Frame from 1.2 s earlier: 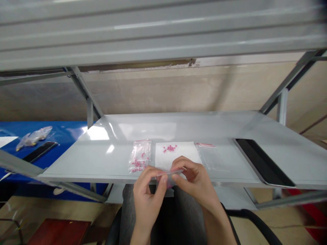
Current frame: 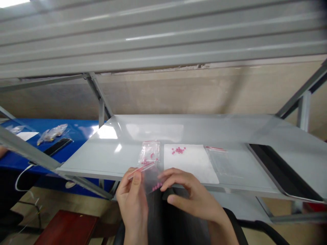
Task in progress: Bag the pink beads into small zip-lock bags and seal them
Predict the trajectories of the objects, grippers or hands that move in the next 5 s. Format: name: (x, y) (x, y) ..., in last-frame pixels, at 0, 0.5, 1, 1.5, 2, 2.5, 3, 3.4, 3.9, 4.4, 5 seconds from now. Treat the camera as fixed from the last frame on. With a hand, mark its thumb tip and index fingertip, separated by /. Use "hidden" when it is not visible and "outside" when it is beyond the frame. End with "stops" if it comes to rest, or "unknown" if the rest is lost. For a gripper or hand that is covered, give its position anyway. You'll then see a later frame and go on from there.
small clear zip-lock bag with pink beads: (150, 177) (146, 170) (148, 158) (150, 157) (155, 155) stops
small clear zip-lock bag with red strip: (220, 162) (220, 162) (220, 162) (220, 162) (220, 162) (221, 162) (186, 161) (177, 168) (174, 170) (178, 178) (177, 173)
left hand: (139, 171)/(140, 176) (143, 166)/(125, 152) (144, 164)/(143, 158) (148, 163)/(150, 156) (199, 175)/(202, 163) (215, 177)/(222, 173) (179, 168)/(179, 162) (168, 165)/(162, 155) (156, 164)/(149, 156) (162, 164)/(162, 164) (147, 169)/(142, 166)
right hand: (166, 197)/(162, 193) (162, 176)/(158, 166) (157, 178)/(155, 158) (165, 174)/(161, 162) (221, 166)/(221, 158) (226, 165)/(224, 165) (194, 170)/(189, 161) (190, 166)/(189, 171) (185, 170)/(187, 176) (189, 177)/(193, 182) (191, 171)/(196, 180)

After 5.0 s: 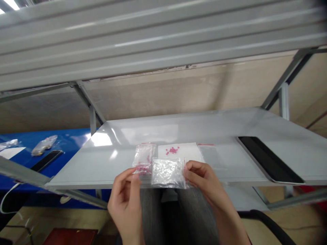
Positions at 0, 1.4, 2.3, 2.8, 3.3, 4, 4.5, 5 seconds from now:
small clear zip-lock bag with red strip: (169, 174) (173, 194) (175, 191) (175, 189) (168, 180) (166, 179) (165, 178) (164, 177)
left hand: (138, 174)/(134, 171) (169, 191)/(170, 208) (168, 190)/(167, 206) (186, 202)/(176, 169) (175, 184)/(168, 166) (178, 184)/(170, 167) (174, 182)/(170, 167) (172, 176)/(165, 164)
right hand: (182, 170)/(188, 179) (170, 199)/(177, 202) (179, 189)/(186, 198) (182, 188)/(191, 196) (177, 184)/(176, 182) (178, 176)/(173, 182) (175, 190)/(170, 187) (182, 158)/(178, 156)

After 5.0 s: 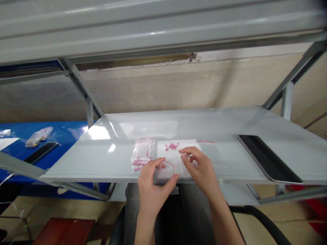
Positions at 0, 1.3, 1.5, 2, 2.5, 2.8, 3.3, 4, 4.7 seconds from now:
left hand: (171, 172)/(165, 160) (175, 170)/(168, 161) (174, 170)/(167, 162) (174, 169)/(167, 162) (173, 169)/(167, 162) (173, 169)/(167, 162) (173, 169)/(167, 162) (172, 169)/(167, 162) (171, 163)/(166, 158)
right hand: (182, 154)/(178, 152) (165, 148)/(164, 148) (167, 164)/(167, 161) (171, 147)/(167, 147) (169, 146)/(166, 148) (166, 156)/(165, 156) (169, 143)/(166, 145) (166, 146)/(164, 150) (167, 148)/(163, 151)

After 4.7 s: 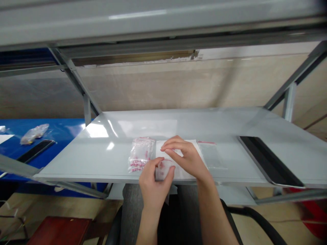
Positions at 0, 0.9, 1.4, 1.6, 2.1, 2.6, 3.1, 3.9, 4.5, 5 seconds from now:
small clear zip-lock bag with red strip: (165, 171) (162, 176) (161, 177) (162, 178) (162, 188) (165, 199) (165, 193) (161, 175) stops
left hand: (170, 165)/(164, 160) (169, 172)/(161, 165) (172, 178)/(159, 163) (173, 177)/(160, 163) (178, 193)/(159, 171) (185, 207)/(162, 180) (179, 194)/(162, 174) (169, 173)/(159, 160) (169, 173)/(160, 160) (170, 173)/(157, 159)
right hand: (166, 149)/(162, 152) (162, 167)/(161, 166) (165, 157)/(166, 158) (166, 169)/(166, 169) (173, 150)/(171, 152) (169, 147)/(164, 149) (166, 148)/(164, 149) (178, 146)/(177, 147) (182, 143)/(175, 145) (175, 148)/(172, 149)

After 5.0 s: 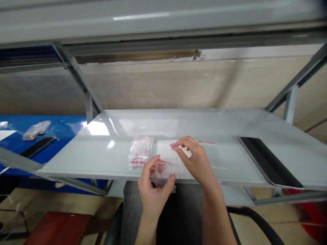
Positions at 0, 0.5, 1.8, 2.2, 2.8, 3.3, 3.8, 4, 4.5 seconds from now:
small clear zip-lock bag with red strip: (162, 173) (162, 174) (163, 176) (163, 176) (163, 176) (161, 175) (156, 178) (156, 176) (155, 168)
left hand: (170, 171)/(158, 157) (170, 171)/(158, 158) (161, 174)/(166, 176) (159, 174)/(164, 178) (155, 172)/(160, 174) (152, 172)/(156, 175) (157, 173)/(157, 169) (156, 173)/(159, 176) (156, 172)/(153, 161)
right hand: (176, 147)/(173, 148) (163, 176)/(162, 172) (170, 173)/(166, 171) (168, 170)/(164, 171) (167, 168)/(162, 162) (167, 167)/(162, 157) (162, 168)/(161, 161) (160, 169)/(159, 160) (165, 153)/(165, 158)

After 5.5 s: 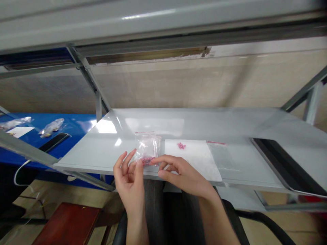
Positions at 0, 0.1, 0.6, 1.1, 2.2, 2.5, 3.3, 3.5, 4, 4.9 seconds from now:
small clear zip-lock bag with red strip: (221, 157) (221, 157) (221, 157) (220, 154) (169, 167) (156, 168) (169, 169) (173, 185) (166, 171) (180, 183)
left hand: (140, 160)/(125, 153) (140, 160)/(125, 152) (141, 160)/(134, 153) (216, 193)/(228, 178) (153, 163)/(144, 158) (139, 164)/(131, 161) (160, 176)/(157, 175) (169, 178)/(169, 194) (165, 182)/(168, 194) (187, 194)/(174, 163)
right hand: (158, 174)/(150, 165) (158, 174)/(151, 165) (183, 152)/(179, 153) (220, 148)/(219, 143) (176, 161)/(178, 152) (170, 165)/(169, 160) (174, 179)/(181, 180) (168, 189)/(175, 189) (175, 187)/(176, 189) (183, 188)/(188, 191)

